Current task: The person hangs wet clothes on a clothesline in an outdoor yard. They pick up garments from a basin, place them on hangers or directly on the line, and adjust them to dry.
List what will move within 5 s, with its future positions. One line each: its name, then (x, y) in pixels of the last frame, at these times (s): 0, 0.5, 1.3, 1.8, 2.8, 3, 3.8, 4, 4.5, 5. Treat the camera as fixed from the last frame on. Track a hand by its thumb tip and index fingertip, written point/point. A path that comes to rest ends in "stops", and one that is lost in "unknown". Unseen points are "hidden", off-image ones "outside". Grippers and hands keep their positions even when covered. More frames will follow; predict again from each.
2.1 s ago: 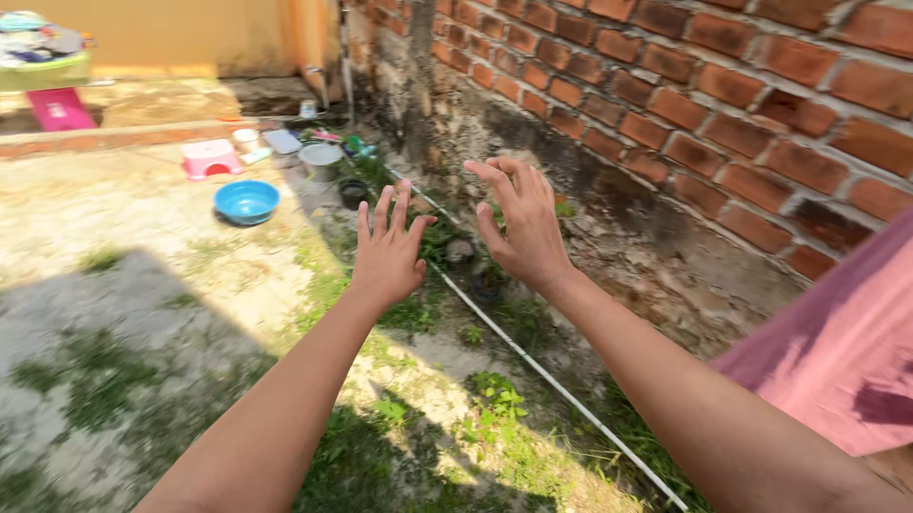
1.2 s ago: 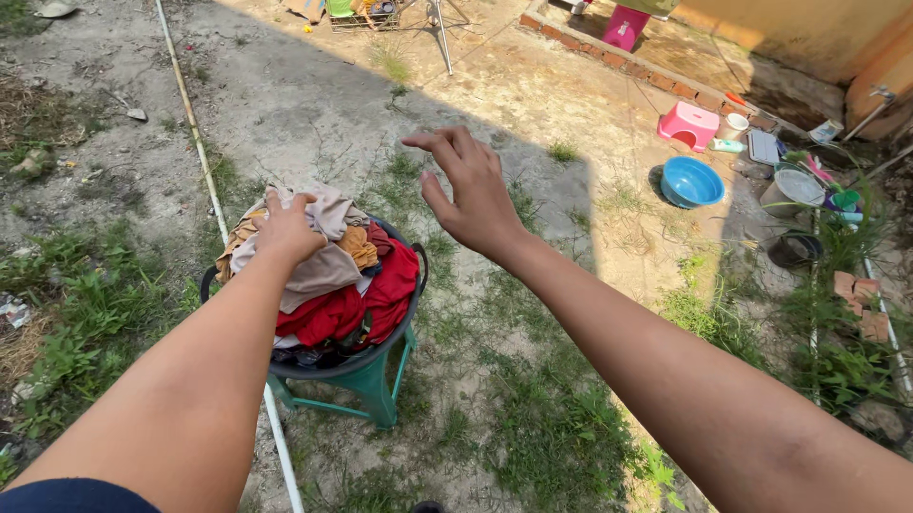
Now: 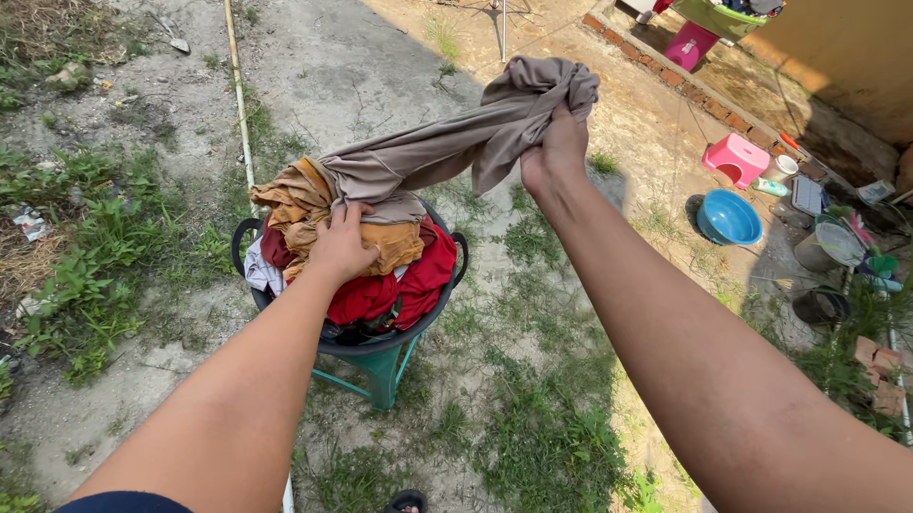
beige-grey trousers: (464, 135) (384, 214) (424, 184) (588, 181) (851, 445) (839, 475) outside outside outside outside
left hand: (377, 255)/(365, 213) (370, 241)/(331, 183) (370, 272)/(328, 201) (437, 194)/(422, 181) (873, 382)/(899, 387) (891, 407)/(908, 403) outside outside outside/(890, 471) outside
right hand: (550, 94)/(541, 80) (402, 207)/(409, 155) (505, 123)/(495, 124) (683, 138)/(665, 134) outside outside outside outside outside outside

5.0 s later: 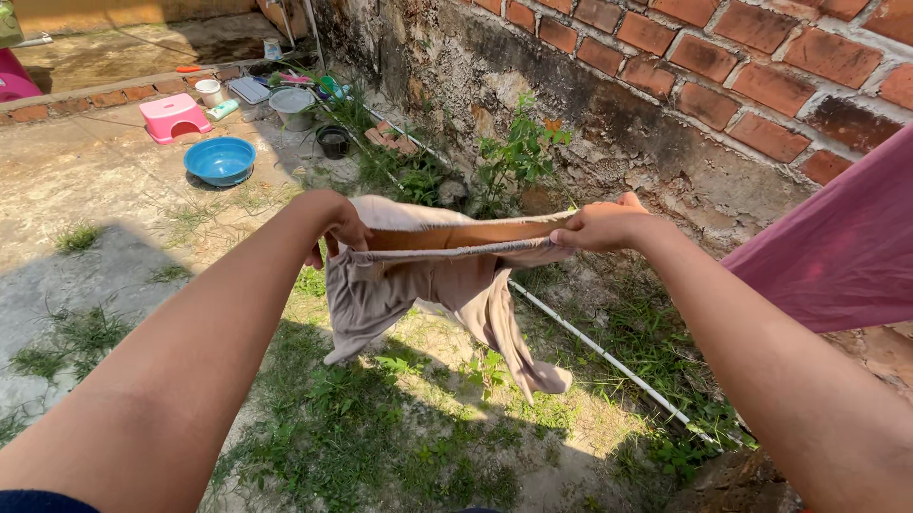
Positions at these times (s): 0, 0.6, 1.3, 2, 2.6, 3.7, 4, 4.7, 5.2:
beige-grey trousers: (449, 278) (459, 276) (455, 279) (496, 258) (581, 148) (693, 85) (697, 74) (726, 52) (727, 12)
left hand: (349, 244)/(357, 208) (366, 194)/(347, 189) (408, 184)/(402, 177) (421, 125)/(428, 119) outside outside outside outside outside
right hand: (561, 241)/(568, 238) (564, 244)/(570, 238) (596, 251)/(609, 239) (658, 221)/(663, 218) (730, 156)/(825, 35) outside outside outside outside

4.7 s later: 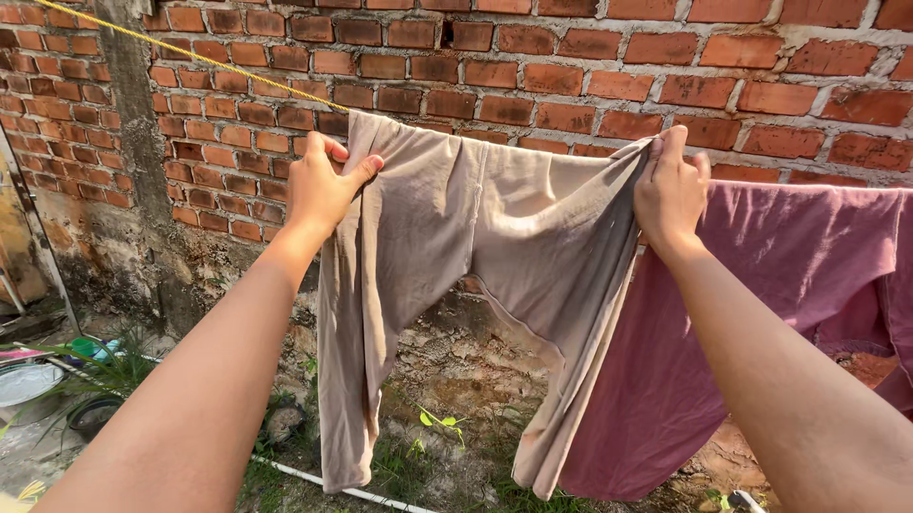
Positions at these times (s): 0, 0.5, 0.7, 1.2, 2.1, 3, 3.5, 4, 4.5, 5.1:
beige-grey trousers: (478, 242) (467, 209) (477, 241) (461, 226) (471, 266) (444, 253) (428, 257) (461, 254) (471, 260) (445, 245)
left hand: (379, 164)/(339, 167) (353, 52)/(334, 48) (337, 113)/(321, 77) (298, 100)/(290, 96) (282, 122)/(283, 132) (220, 76)/(211, 87) (269, 100)/(260, 105) (394, 147)/(385, 159) (380, 156)/(377, 164) (333, 237)/(331, 165)
right hand: (656, 147)/(661, 149) (634, 174)/(641, 183) (631, 174)/(643, 177) (608, 186)/(603, 194) (653, 200)/(657, 205) (507, 186)/(504, 183) (504, 200)/(503, 196) (667, 207)/(681, 209) (704, 179)/(722, 170) (516, 264)/(504, 221)

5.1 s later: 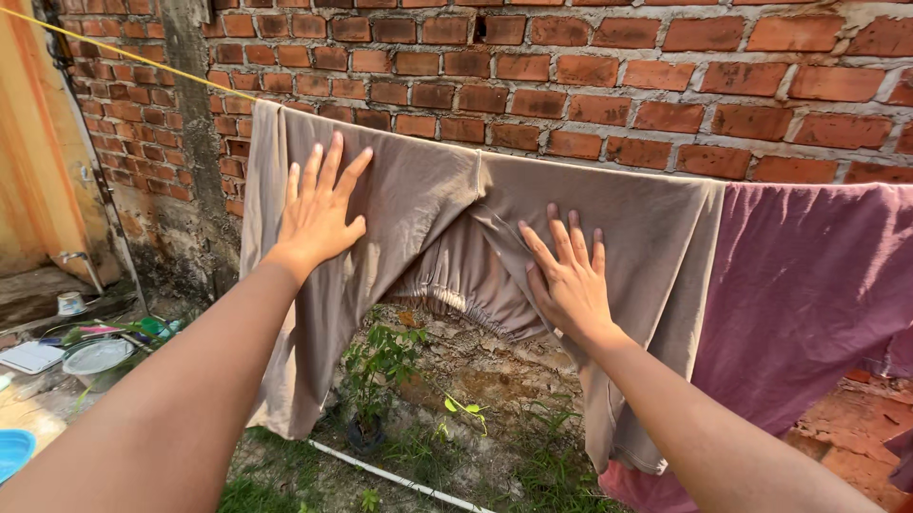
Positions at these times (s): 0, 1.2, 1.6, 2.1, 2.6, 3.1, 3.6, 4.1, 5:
left hand: (359, 226)/(363, 158) outside unknown
right hand: (532, 266)/(523, 223) outside unknown

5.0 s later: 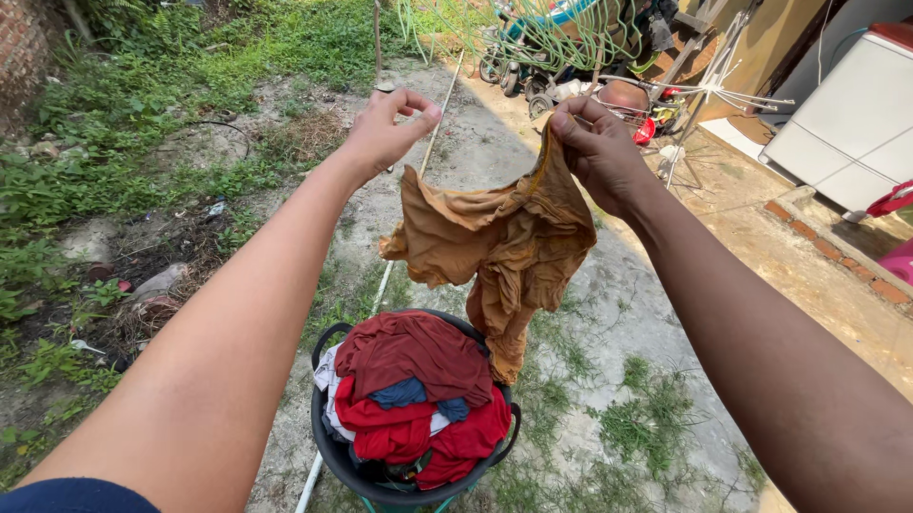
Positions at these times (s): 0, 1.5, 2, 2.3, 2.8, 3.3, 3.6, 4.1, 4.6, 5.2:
orange-brown T-shirt: (506, 242) (304, 188) (295, 189) (293, 185) (306, 192) (287, 203) (275, 198) (383, 192) (607, 260) (778, 366)
green wire hanger: hidden hidden outside outside (359, 12) (405, 91) (446, 153) (628, 185) (877, 319) outside
left hand: (439, 111)/(429, 115) (351, 85)/(352, 95) (347, 82)/(349, 94) (340, 84)/(342, 95) (331, 106)/(338, 104) (298, 105)/(305, 98) (323, 110)/(333, 110) (503, 104)/(487, 112) (745, 149)/(763, 151) outside/(904, 312)
right hand: (556, 120)/(556, 122) outside/(398, 6) outside/(380, 21) (386, 24)/(384, 54) (396, 95)/(398, 109) (478, 151)/(459, 159) (529, 194)/(505, 205) (672, 211)/(660, 215) outside outside

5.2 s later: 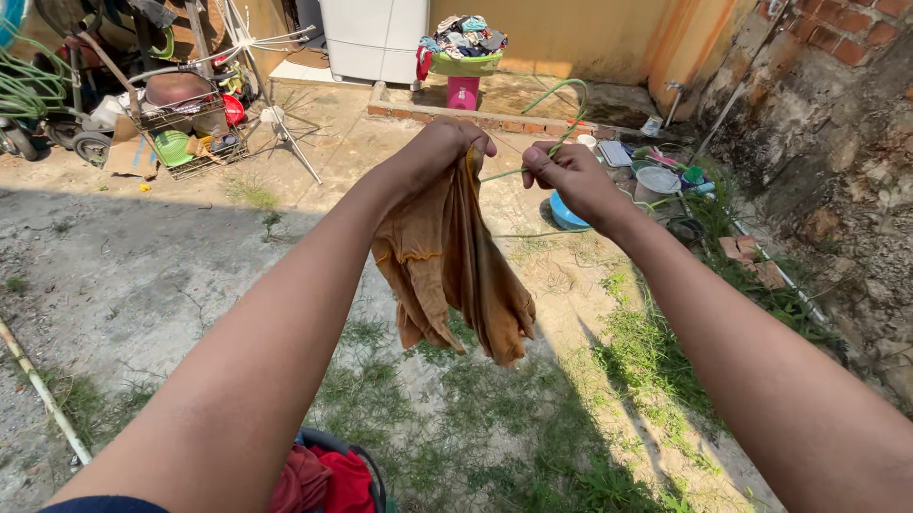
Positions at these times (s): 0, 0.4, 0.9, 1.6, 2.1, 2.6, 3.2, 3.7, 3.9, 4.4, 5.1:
orange-brown T-shirt: (454, 264) (437, 328) (433, 308) (456, 329) (490, 330) (492, 321) (491, 339) (569, 357) (602, 377) (752, 472) outside
green wire hanger: (564, 192) (534, 174) (526, 154) (468, 220) (483, 245) (490, 252) (522, 254) (586, 274) (632, 288) outside outside
left hand: (473, 149)/(474, 166) (479, 144)/(481, 162) (472, 145)/(466, 154) (439, 177)/(409, 215) (481, 211)/(458, 241) (510, 231)/(487, 250) (557, 224)/(534, 234) (614, 237)/(593, 255) (665, 260)/(642, 271) (734, 278)/(735, 286) outside
right hand: (526, 151)/(532, 183) (543, 183)/(555, 154) (480, 240)/(479, 243) (543, 230)/(526, 233) (590, 223)/(581, 229) (602, 243)/(588, 241) (633, 250)/(622, 230) (690, 301)/(685, 319) (727, 328)/(731, 346) outside unknown

